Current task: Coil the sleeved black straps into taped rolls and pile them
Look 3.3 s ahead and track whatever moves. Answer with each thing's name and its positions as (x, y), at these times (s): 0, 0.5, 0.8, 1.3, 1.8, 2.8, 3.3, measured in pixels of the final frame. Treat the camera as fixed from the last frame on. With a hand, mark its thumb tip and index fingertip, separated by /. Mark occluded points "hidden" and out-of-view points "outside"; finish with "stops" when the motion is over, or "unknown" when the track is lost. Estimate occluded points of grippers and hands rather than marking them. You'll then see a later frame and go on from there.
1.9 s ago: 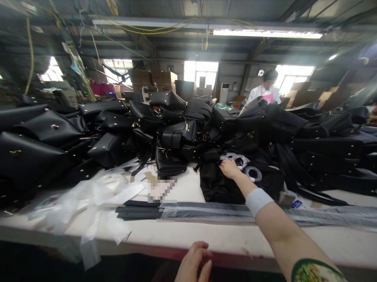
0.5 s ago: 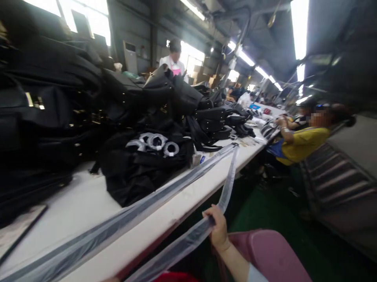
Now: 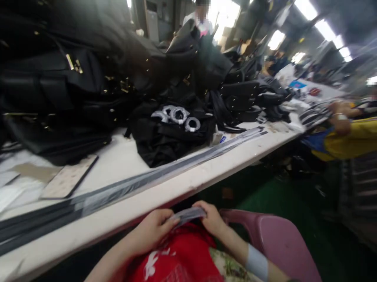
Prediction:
black strap in clear sleeve: (197, 212) (195, 193) (173, 207) (197, 193) (182, 202) (179, 191) (190, 195)
left hand: (181, 219)/(170, 232) (122, 233)/(100, 270) (107, 165)/(116, 161) (175, 215)/(176, 213) (181, 199)/(183, 212) (175, 173)/(186, 180) (187, 187)/(194, 214)
right hand: (200, 215)/(194, 210) (211, 190)/(203, 186) (186, 225)/(179, 230) (216, 193)/(206, 215) (182, 221)/(177, 222) (179, 215)/(179, 224) (197, 193)/(190, 185)

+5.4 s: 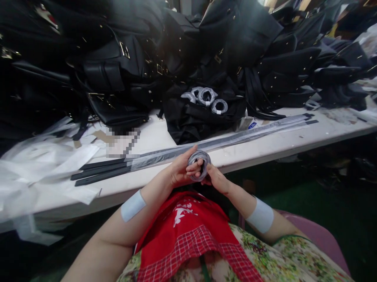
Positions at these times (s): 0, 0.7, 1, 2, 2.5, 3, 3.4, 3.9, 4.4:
black strap in clear sleeve: (199, 165) (201, 179) (196, 169) (181, 205) (172, 207) (164, 209) (157, 210) (176, 206) (181, 210)
white paper strip: hidden hidden hidden hidden hidden hidden (141, 176) (182, 202) (184, 191)
left hand: (196, 146)/(200, 164) (205, 168)/(205, 168) (188, 159)/(192, 161) (177, 188)/(186, 189) (156, 197)/(167, 193) (144, 199)/(159, 195) (147, 190)/(165, 193) (172, 187)/(181, 190) (185, 196)/(183, 203)
right hand: (207, 163)/(196, 165) (202, 177)/(201, 175) (198, 169)/(196, 167) (164, 167)/(169, 172) (103, 142)/(107, 143) (92, 135)/(96, 137) (153, 171)/(156, 172) (187, 198)/(188, 199) (181, 182)/(186, 189)

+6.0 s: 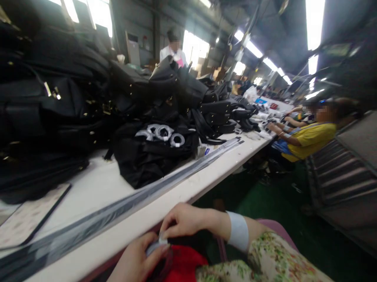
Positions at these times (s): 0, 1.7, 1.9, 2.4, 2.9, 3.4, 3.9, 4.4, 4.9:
black strap in clear sleeve: (158, 252) (175, 219) (178, 213) (172, 213) (181, 213) (183, 217) (180, 212) (183, 165) (180, 125)
white paper strip: (162, 240) (175, 220) (178, 213) (173, 211) (181, 210) (184, 215) (182, 215) (182, 172) hidden
black fabric bag: (153, 157) (153, 157) (153, 157) (153, 157) (153, 157) (153, 157) (153, 157) (153, 157) (164, 157)
left hand: (169, 243)/(163, 253) (177, 218)/(178, 216) (182, 214)/(180, 208) (177, 213)/(176, 207) (184, 223)/(182, 206) (185, 219)/(183, 207) (184, 218)/(186, 208) (162, 188)/(163, 172) (147, 177)/(151, 180)
right hand: (164, 241)/(161, 239) (204, 150)/(204, 155) (205, 151)/(204, 155) (206, 157)/(207, 162) (184, 214)/(183, 223) (188, 218)/(188, 228) (179, 221)/(180, 231) (181, 170)/(178, 166) (171, 134)/(174, 133)

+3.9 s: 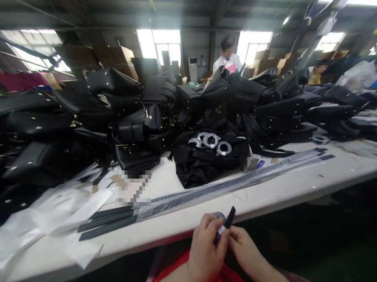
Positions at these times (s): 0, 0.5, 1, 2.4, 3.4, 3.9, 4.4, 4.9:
black strap in clear sleeve: (220, 226) (226, 177) (226, 134) (203, 157) stops
black strap in clear sleeve: (218, 192) (218, 192) (218, 192) (218, 192) (178, 209) (260, 207) (226, 242) (226, 227)
white paper strip: (221, 230) (224, 184) hidden hidden hidden hidden hidden hidden
left hand: (224, 234)/(227, 224) (204, 194)/(206, 180) (193, 181)/(196, 184) (102, 214)/(106, 215) (152, 227)/(150, 226) unknown
right hand: (218, 235)/(219, 246) (223, 182)/(220, 176) (215, 143)/(219, 142) (195, 233)/(197, 229) (190, 230)/(184, 211) (236, 231)/(227, 221) (242, 262)/(240, 230) (248, 221)/(236, 211)

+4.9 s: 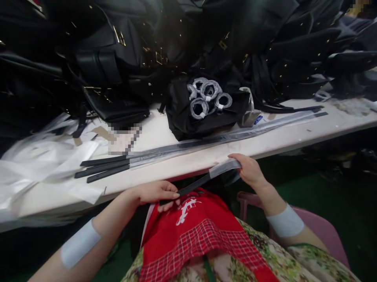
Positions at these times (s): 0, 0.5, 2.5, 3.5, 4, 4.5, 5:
black strap in clear sleeve: (218, 170) (213, 174) (243, 160) (227, 157) (228, 155) (211, 147) (218, 147)
left hand: (181, 196)/(177, 206) (176, 192)/(167, 203) unknown
right hand: (237, 166)/(228, 158) (227, 173)/(218, 163) (268, 167)/(251, 175) (235, 165)/(232, 154) (255, 160)/(244, 171) (233, 168)/(231, 162) (238, 175)/(223, 180)

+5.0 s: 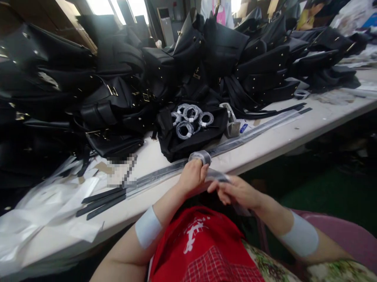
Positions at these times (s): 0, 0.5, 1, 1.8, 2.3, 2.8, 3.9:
black strap in clear sleeve: (202, 163) (207, 173) (202, 166) (193, 181) (192, 218) (170, 236) hidden
left hand: (205, 161)/(204, 166) (202, 152)/(203, 175) (191, 153)/(202, 164) (181, 167)/(188, 171) (190, 209)/(195, 198) (165, 223)/(173, 222) (138, 233)/(157, 225)
right hand: (218, 189)/(209, 196) (216, 170)/(214, 180) (206, 167)/(202, 174) (196, 182)/(195, 181) (190, 223)/(196, 216) (168, 239)/(169, 234) (101, 175)/(107, 173)

